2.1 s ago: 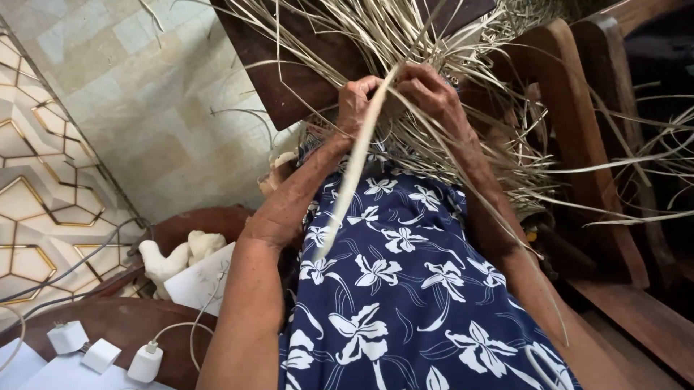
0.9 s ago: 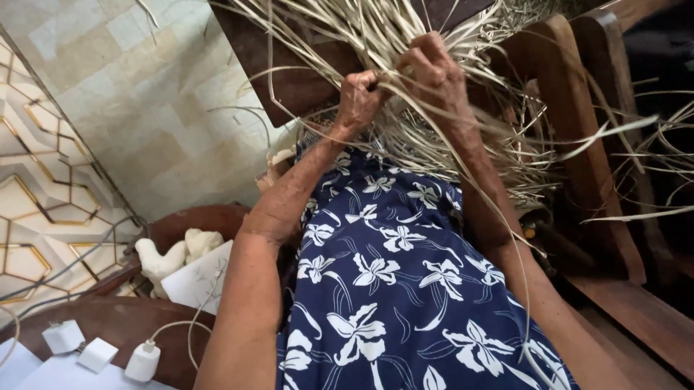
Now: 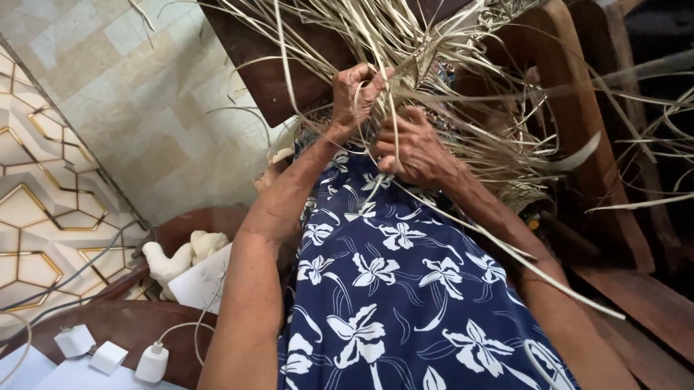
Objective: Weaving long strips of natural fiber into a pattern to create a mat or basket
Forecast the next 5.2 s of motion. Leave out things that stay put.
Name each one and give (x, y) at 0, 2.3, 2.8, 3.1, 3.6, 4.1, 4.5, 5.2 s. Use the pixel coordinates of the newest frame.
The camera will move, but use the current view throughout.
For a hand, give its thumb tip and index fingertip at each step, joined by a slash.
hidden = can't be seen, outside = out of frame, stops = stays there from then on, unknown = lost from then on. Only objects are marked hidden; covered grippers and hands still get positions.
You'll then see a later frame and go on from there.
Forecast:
long pale fiber strip: hidden (656, 208) (652, 214) (637, 209) (655, 213) (579, 164) (567, 148) (384, 59)
left hand: (390, 70)/(366, 90) (363, 61)/(364, 61) (380, 72)/(379, 76) (382, 76)/(381, 79) (386, 79)/(386, 81) (475, 179)/(484, 154) (439, 163)/(442, 158) (27, 83)/(13, 62)
right hand: (374, 159)/(380, 158) outside (666, 208)/(669, 196) (650, 200)/(659, 189) (668, 204)/(673, 200) (487, 161)/(489, 166) (457, 148)/(462, 154) (650, 65)/(642, 66)

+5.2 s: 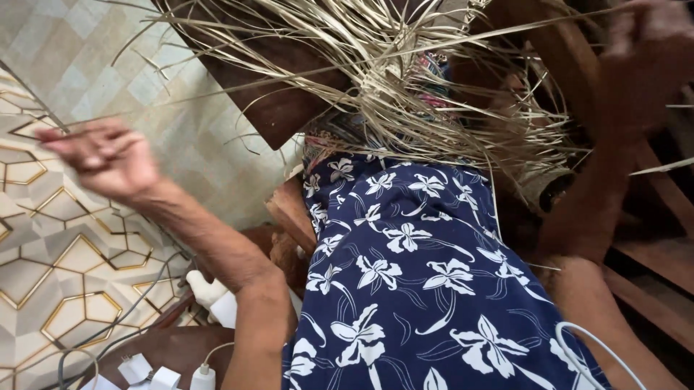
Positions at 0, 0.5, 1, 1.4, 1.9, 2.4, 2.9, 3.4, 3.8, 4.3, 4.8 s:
long pale fiber strip: (347, 67) (471, 24) (379, 49) (379, 55) (377, 26) (382, 58) (363, 76) (315, 79) (361, 85) (363, 76) (415, 34)
left hand: (53, 150)/(38, 135) (165, 97)/(217, 69) (361, 78)/(374, 75) (355, 88)/(367, 91) (213, 54)/(218, 66) (293, 74)/(294, 65) (351, 74)/(352, 78) (179, 94)/(193, 104) (324, 73)/(325, 84) (354, 82)/(351, 93) (352, 84)/(349, 97)
right hand: (630, 14)/(622, 17) (516, 20)/outside (383, 17)/(394, 21) (392, 22)/(399, 29) outside (377, 61)/(389, 62) (363, 69)/(376, 70) (420, 58)/(427, 65) (380, 64)/(384, 67) (370, 62)/(375, 61) unknown

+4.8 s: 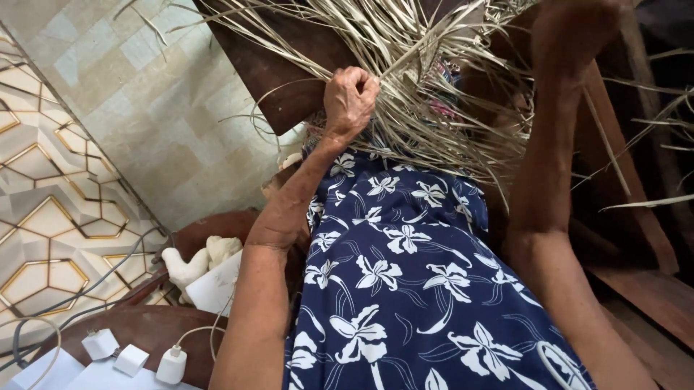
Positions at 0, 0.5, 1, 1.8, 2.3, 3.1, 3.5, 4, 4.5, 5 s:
partly woven fiber basket with long loose strands: (399, 80) (393, 85) (387, 84) (399, 87) (396, 87) (397, 87) (396, 86) (399, 84) (404, 74) (408, 68)
long pale fiber strip: (445, 38) (386, 75) (404, 82) (421, 116) (442, 190) (451, 196) (450, 196) (454, 201) (454, 202) hidden
left hand: (371, 79)/(367, 91) (371, 80)/(369, 93) (385, 78)/(368, 90) (376, 80)/(383, 83) (384, 80)/(384, 81) (389, 80)/(384, 84) (378, 75)/(379, 77) (384, 78)/(383, 87) (381, 70)/(374, 81) (335, 9)/(340, 2)

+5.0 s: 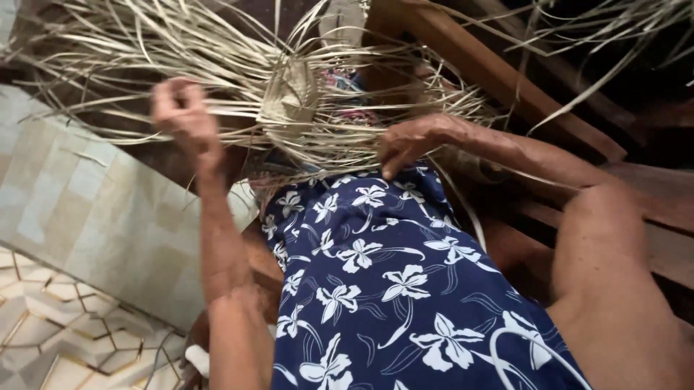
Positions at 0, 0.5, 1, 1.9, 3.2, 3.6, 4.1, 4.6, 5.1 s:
left hand: (189, 91)/(189, 83) (80, 147)/(128, 140) (147, 119)/(165, 118) (199, 115)/(206, 112) (206, 114)/(212, 110) (221, 113)/(225, 111) (206, 113)/(217, 114) (224, 111)/(232, 115) (228, 111)/(236, 116)
right hand: (386, 177)/(390, 175) (454, 55)/(445, 47) unknown

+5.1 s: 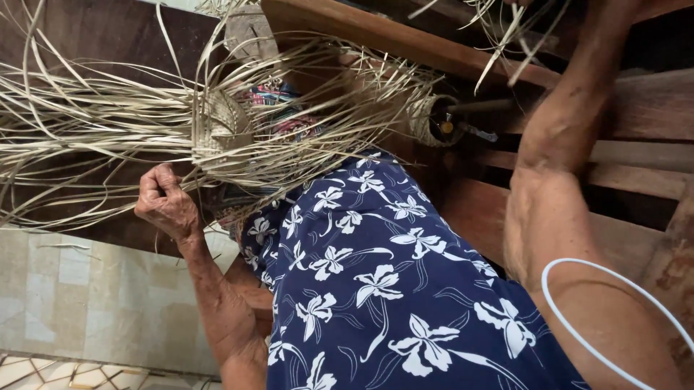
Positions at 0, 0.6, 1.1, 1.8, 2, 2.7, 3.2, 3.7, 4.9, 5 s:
long pale fiber strip: hidden (496, 52) (496, 52) (496, 53) (498, 53) (324, 43) (278, 109) (278, 109) (150, 139) (133, 141)
left hand: (158, 164)/(169, 166) (160, 167)/(163, 165) (151, 167)/(163, 172) (158, 167)/(168, 172) (161, 166)/(171, 171) (254, 176)/(250, 168) (249, 190)/(253, 194) (230, 196)/(236, 203) (142, 237)/(140, 233) (114, 262)/(93, 273)
right hand: (541, 47)/(540, 51) (605, 30)/(600, 35) (542, 20)/(535, 39) (508, 31)/(510, 39) (512, 29)/(510, 44) (277, 153)/(288, 163) (244, 206)/(249, 199) (233, 183)/(236, 178) (169, 85)/(178, 91) (163, 44)/(186, 58)

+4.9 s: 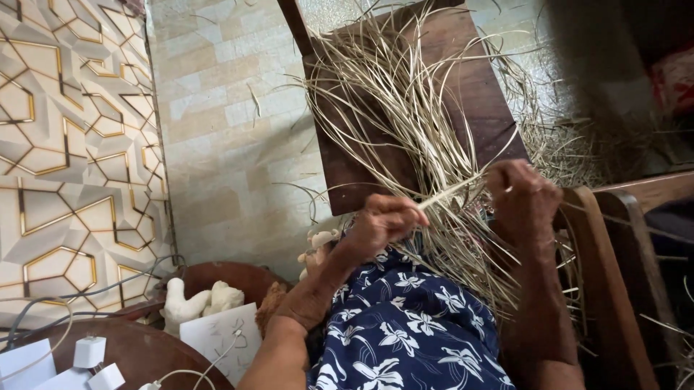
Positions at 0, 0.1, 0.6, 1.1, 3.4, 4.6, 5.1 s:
long pale fiber strip: (466, 183) (460, 174) (413, 159) (513, 178) (491, 176) (492, 177) (529, 186)
left hand: (417, 219)/(424, 219) (396, 211)/(397, 210) (163, 145)/(159, 142) (262, 150)/(297, 147) (310, 105)/(317, 100) (385, 139)/(389, 145) (318, 102)/(303, 90)
right hand: (497, 172)/(496, 179) (523, 158)/(517, 172) (669, 177)/(673, 182) (542, 166)/(547, 167) (523, 185)/(517, 177) (534, 183)/(533, 198) (551, 194)/(605, 209)

